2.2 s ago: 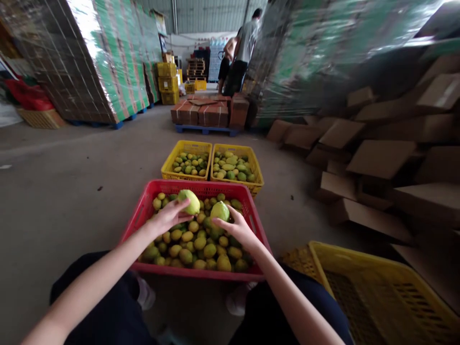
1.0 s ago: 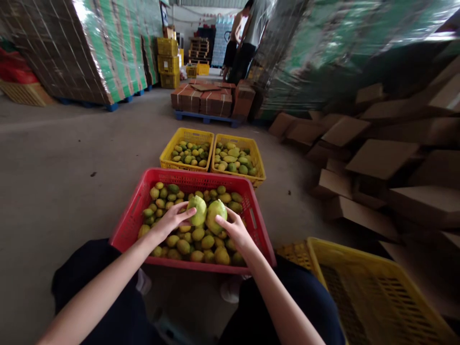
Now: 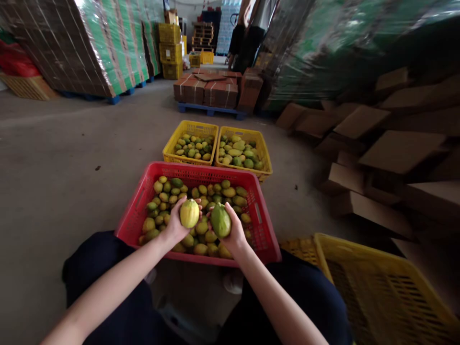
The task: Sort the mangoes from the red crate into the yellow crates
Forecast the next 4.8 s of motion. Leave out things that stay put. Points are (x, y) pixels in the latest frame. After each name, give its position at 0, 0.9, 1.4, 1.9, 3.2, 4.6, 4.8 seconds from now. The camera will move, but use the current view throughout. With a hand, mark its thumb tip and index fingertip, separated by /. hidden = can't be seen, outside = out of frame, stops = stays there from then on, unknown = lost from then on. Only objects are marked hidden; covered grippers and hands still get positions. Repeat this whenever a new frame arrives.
yellow-green ridged mango: (189, 214) (192, 227) (192, 209) (193, 210) (193, 223) (219, 212) (214, 211)
large green and yellow mango: (221, 220) (223, 232) (220, 217) (218, 217) (205, 206) (192, 208) (190, 206)
left hand: (187, 197)/(198, 200) (197, 206)/(201, 220) (186, 202)/(196, 203) (185, 197)/(197, 200) (193, 206)/(199, 211) (190, 196)/(198, 190) (186, 195)/(194, 193)
right hand: (224, 201)/(215, 209) (224, 209)/(212, 221) (225, 208)/(219, 210) (222, 201)/(215, 206) (182, 235)/(196, 212) (219, 207)/(219, 200) (218, 201)/(216, 202)

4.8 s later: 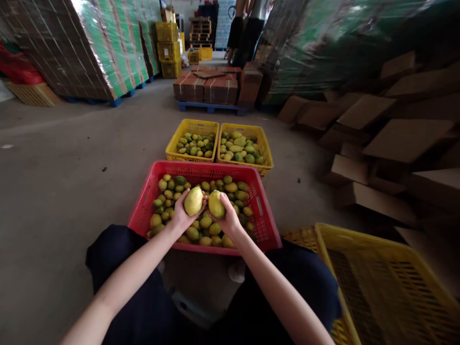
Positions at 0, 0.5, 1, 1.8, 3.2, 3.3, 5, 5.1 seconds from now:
yellow-green ridged mango: (216, 204) (214, 206) (218, 207) (199, 184) hidden hidden hidden hidden
large green and yellow mango: (193, 201) (189, 202) (190, 200) (179, 195) (231, 157) (234, 154) hidden hidden
left hand: (189, 191)/(197, 189) (185, 194)/(191, 191) (184, 190)/(192, 183) (173, 187)/(178, 183) unknown
right hand: (219, 195)/(218, 196) (221, 191)/(209, 195) (223, 194)/(216, 190) (204, 177)/(197, 180) (215, 208)/(213, 211) (214, 210)/(212, 214) (214, 216)/(216, 215) (213, 213)/(213, 206)

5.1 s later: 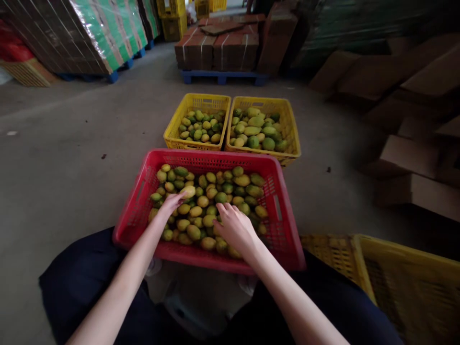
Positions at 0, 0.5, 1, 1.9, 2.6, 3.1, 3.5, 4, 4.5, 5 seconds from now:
large yellow-green mango: hidden (225, 210) (226, 209) (226, 209) (224, 209) (226, 211) (226, 212) (220, 222) (222, 209) (221, 205)
green-tipped yellow mango: hidden hidden hidden (195, 197) (197, 203) (198, 208) (198, 210) (199, 212) (194, 206) (192, 204)
left hand: (186, 190)/(187, 191) (192, 195)/(192, 200) (173, 186)/(176, 186) (201, 214)/(195, 187) (205, 222)/(201, 191) (204, 226)/(199, 194) (204, 228)/(201, 196) (197, 194)/(207, 216) (200, 224)/(196, 192) (189, 193)/(196, 192)
right hand: (215, 220)/(216, 209) (230, 217)/(228, 205) (231, 215)/(228, 202) (216, 218)/(228, 195) (211, 220)/(223, 198) (219, 218)/(228, 201) (220, 218)/(228, 203) (219, 202)/(208, 216) (215, 222)/(233, 199) (224, 196)/(219, 192)

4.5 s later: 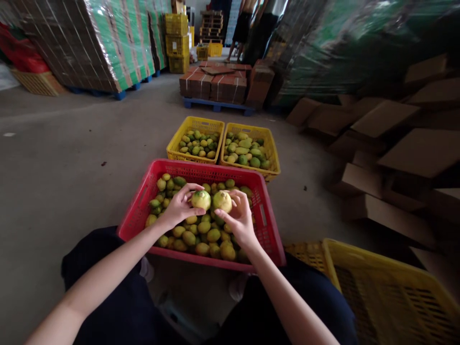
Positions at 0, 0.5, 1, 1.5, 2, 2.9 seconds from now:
large yellow-green mango: (222, 202) (219, 203) (216, 210) (218, 211) (216, 210) (221, 200)
left hand: (204, 213)/(202, 189) (194, 192)/(200, 192) (193, 188)/(199, 193) (193, 190)/(202, 194) (194, 197)/(202, 203) (204, 205)/(202, 185)
right hand: (217, 211)/(230, 196) (222, 196)/(218, 193) (221, 195)/(213, 199) (223, 196)/(214, 200) (218, 200)/(212, 205) (218, 205)/(224, 194)

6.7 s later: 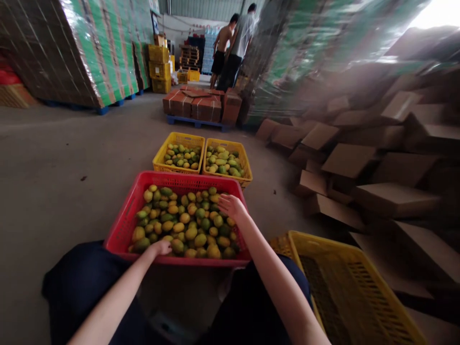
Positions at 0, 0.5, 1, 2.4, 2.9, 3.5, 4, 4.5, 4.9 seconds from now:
long yellow mango: hidden hidden hidden (237, 192) (207, 204) (201, 202) (200, 205) stops
pale green-yellow mango: hidden hidden hidden (203, 202) (182, 196) (181, 200) (183, 204) (181, 206) (182, 208)
right hand: (227, 199)/(223, 196) (226, 193)/(224, 188) (224, 193)/(222, 190) (239, 187)/(237, 186) (208, 195)/(206, 198) (196, 210)/(198, 195) (192, 214)/(194, 199) (195, 213)/(198, 197) (195, 214)/(199, 197)

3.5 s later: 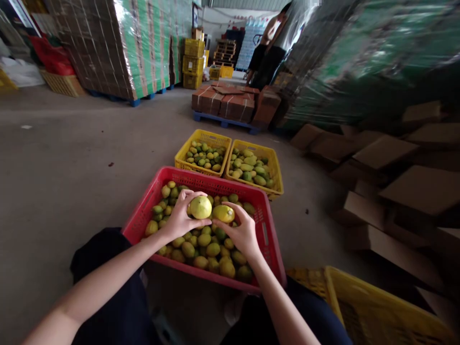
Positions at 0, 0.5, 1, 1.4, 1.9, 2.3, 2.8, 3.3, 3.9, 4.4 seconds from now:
long yellow mango: (224, 214) (221, 217) (223, 217) (221, 218) (216, 224) (224, 213) (224, 213) (216, 213) (219, 220) (220, 219)
pale green-yellow mango: (201, 207) (202, 211) (200, 214) (202, 216) (197, 218) (202, 211) (204, 208) (198, 209) (192, 210) (191, 211)
left hand: (210, 221)/(205, 196) (210, 227)/(204, 204) (209, 227)/(209, 205) (210, 232)/(206, 208) (200, 200)/(202, 218) (208, 220)/(201, 202) (206, 216)/(204, 197) unknown
right hand: (216, 222)/(221, 205) (211, 225)/(215, 209) (216, 226)/(221, 208) (214, 226)/(222, 208) (218, 208)/(216, 219) (217, 216)/(227, 207) (217, 222)/(225, 206) (220, 213)/(219, 208) (222, 210)/(218, 211) (226, 205)/(218, 211)

